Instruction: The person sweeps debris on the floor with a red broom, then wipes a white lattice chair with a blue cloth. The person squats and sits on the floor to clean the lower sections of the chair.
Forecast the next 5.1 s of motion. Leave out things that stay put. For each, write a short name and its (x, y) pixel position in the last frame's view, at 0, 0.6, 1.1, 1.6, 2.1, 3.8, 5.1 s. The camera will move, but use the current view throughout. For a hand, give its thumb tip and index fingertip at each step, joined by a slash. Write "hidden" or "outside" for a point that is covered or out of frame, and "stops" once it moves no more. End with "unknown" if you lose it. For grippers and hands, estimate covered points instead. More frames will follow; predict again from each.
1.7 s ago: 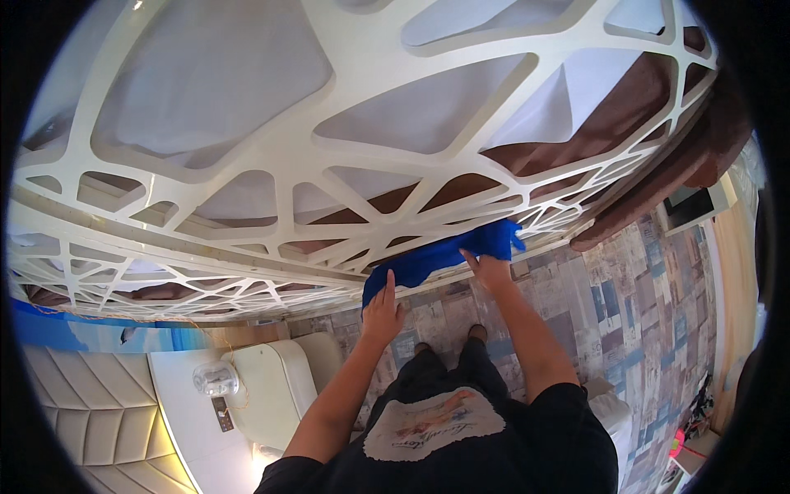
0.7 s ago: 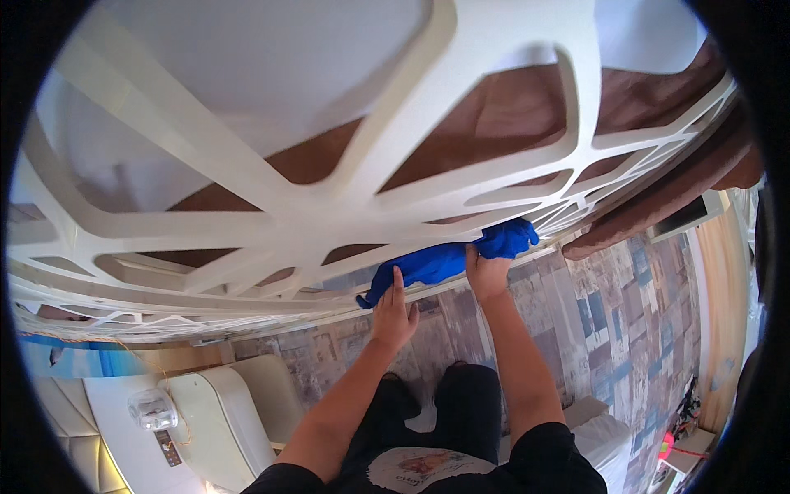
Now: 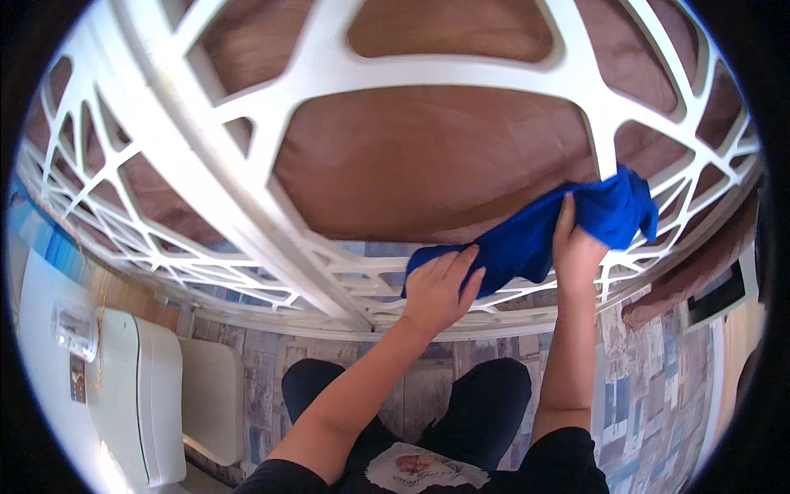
blue cloth: (533, 237) (427, 264) (415, 279) (333, 247) (409, 260) (517, 260) (570, 230)
left hand: (482, 273)/(478, 247) (405, 305)/(379, 265) (384, 296)/(353, 262) (330, 287)/(307, 250) (391, 292)/(385, 256) (492, 258)/(491, 237) (534, 232)/(527, 207)
right hand: (566, 195)/(577, 188) (441, 268)/(452, 250) (434, 283)/(438, 251) (333, 267)/(330, 238) (404, 279)/(419, 261) (512, 260)/(530, 247) (556, 224)/(581, 208)

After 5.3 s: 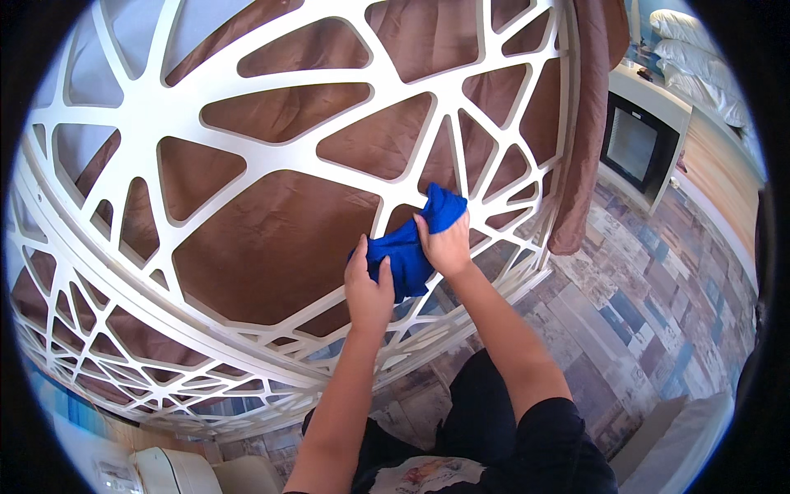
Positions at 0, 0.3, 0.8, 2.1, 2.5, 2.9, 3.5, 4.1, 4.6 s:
blue cloth: (409, 245) (399, 256) (404, 258) (456, 162) (440, 152) (451, 187) (472, 142) (484, 173) (475, 191)
left hand: (383, 258)/(363, 239) (366, 262)/(355, 250) (373, 249)/(364, 250) (404, 192)/(394, 197) (397, 197)/(388, 212) (400, 197)/(391, 215) (396, 198)/(389, 208) (392, 208)/(376, 203) (453, 230)/(439, 235)
right hand: (415, 215)/(427, 194) (403, 214)/(413, 203) (410, 222)/(418, 205) (447, 168)/(455, 158) (444, 146)/(451, 136) (451, 183)/(456, 171) (459, 129)/(464, 116) (480, 172)/(498, 151) (464, 182)/(465, 182)

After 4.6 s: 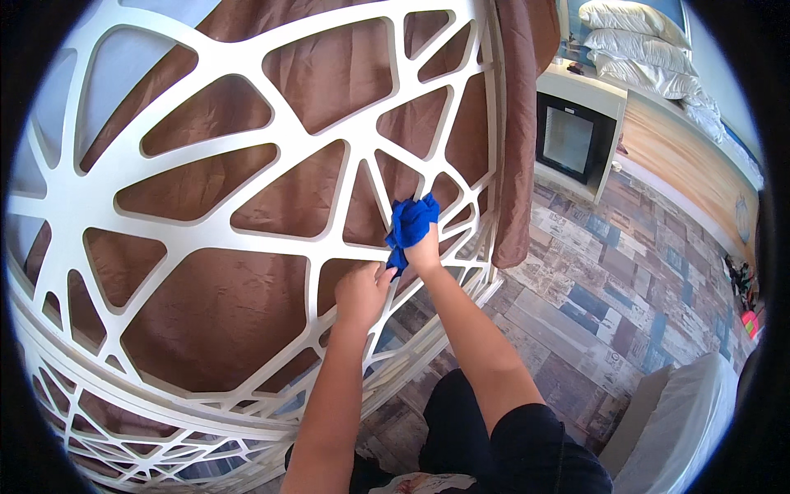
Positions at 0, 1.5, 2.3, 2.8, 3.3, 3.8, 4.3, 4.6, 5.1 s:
blue cloth: (410, 224) (436, 216) (484, 179) (446, 228) (466, 226) (428, 271) (449, 259) (422, 286) (414, 287)
left hand: (392, 268)/(380, 274) (394, 270)/(374, 285) (399, 269)/(379, 285) (395, 269)/(374, 286) (394, 269)/(373, 286) (395, 268)/(374, 284) (393, 269)/(374, 283) (390, 271)/(376, 269) (372, 336)/(349, 314)
right hand: (397, 217)/(398, 216) (424, 227)/(425, 216) (478, 173)/(480, 176) (436, 220)/(454, 209) (460, 224)/(456, 228) (424, 266)/(428, 259) (442, 278)/(439, 257) (413, 298)/(412, 273) (405, 309)/(404, 293)

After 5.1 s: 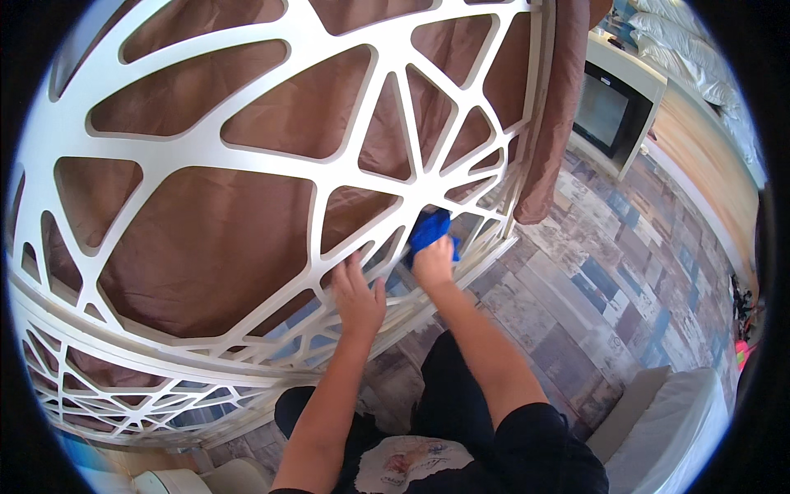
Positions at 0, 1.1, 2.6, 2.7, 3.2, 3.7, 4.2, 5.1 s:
blue cloth: (431, 231) (406, 251) (346, 333) (331, 329) (304, 328) (375, 303) (371, 312) (373, 320)
left hand: (381, 279)/(359, 252) (350, 324)/(334, 305) (298, 353)/(297, 349) (282, 358)/(283, 352) (281, 355)/(262, 341) (304, 359)/(276, 346) (329, 343)/(299, 323) (326, 343)/(297, 324)
right hand: (419, 253)/(420, 235) (392, 259)/(402, 235) (354, 333)/(340, 313) (335, 333)/(325, 310) (301, 353)/(298, 340) (380, 301)/(370, 291) (357, 324)/(354, 309) (383, 325)/(372, 317)

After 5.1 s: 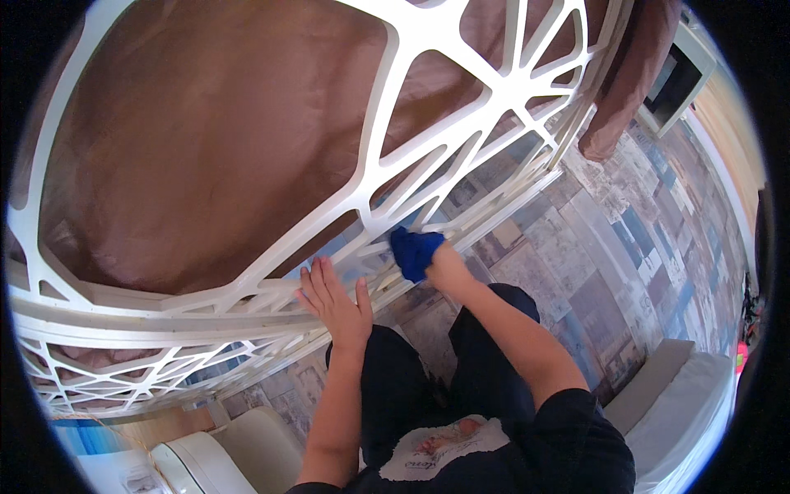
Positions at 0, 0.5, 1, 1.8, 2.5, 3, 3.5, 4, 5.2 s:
blue cloth: (413, 251) (446, 226) (441, 227) (482, 197) (442, 228) (524, 151) (506, 181) (546, 134) (555, 143)
left hand: (360, 280)/(325, 258) (367, 285)/(335, 258) (411, 302)/(399, 269) (428, 244)/(404, 221) (424, 238)/(402, 217) (466, 246)/(460, 219) (454, 243)/(439, 222) (494, 222)/(472, 194) (495, 224)/(488, 184)
right hand: (425, 257)/(412, 247) (443, 238)/(444, 237) (439, 239)/(440, 238) (490, 209)/(492, 208) (447, 237)/(440, 230) (521, 162)/(517, 147) (501, 193)/(498, 178) (537, 143)/(537, 130) (543, 142)/(546, 132)

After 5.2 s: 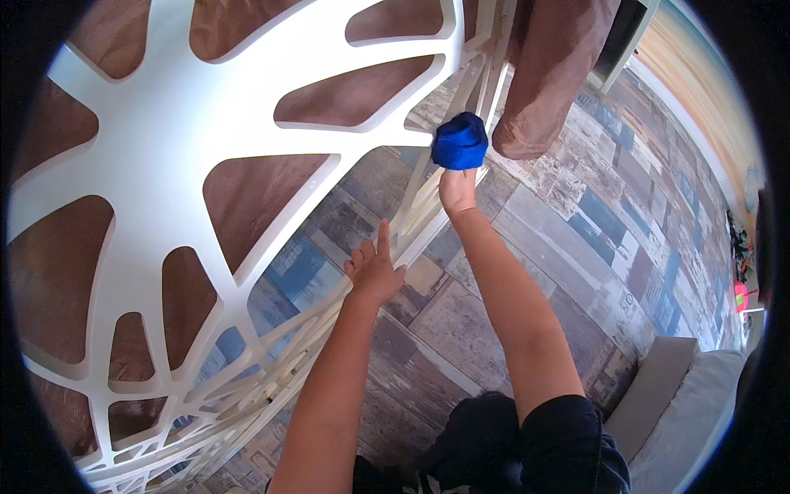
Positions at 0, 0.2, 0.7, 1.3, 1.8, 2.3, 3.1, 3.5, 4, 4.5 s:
blue cloth: (459, 142) (468, 145) (481, 104) (463, 176) (427, 202) (437, 193) (428, 214) (434, 202) (424, 236) (455, 195)
right hand: (439, 146)/(442, 130) (467, 140)/(466, 129) (478, 113)/(481, 93) (456, 179)/(453, 164) (430, 213)/(431, 208) (433, 205)/(433, 180) (415, 231)/(413, 213) (431, 226)/(433, 222) (424, 252)/(414, 234) (444, 221)/(446, 221)

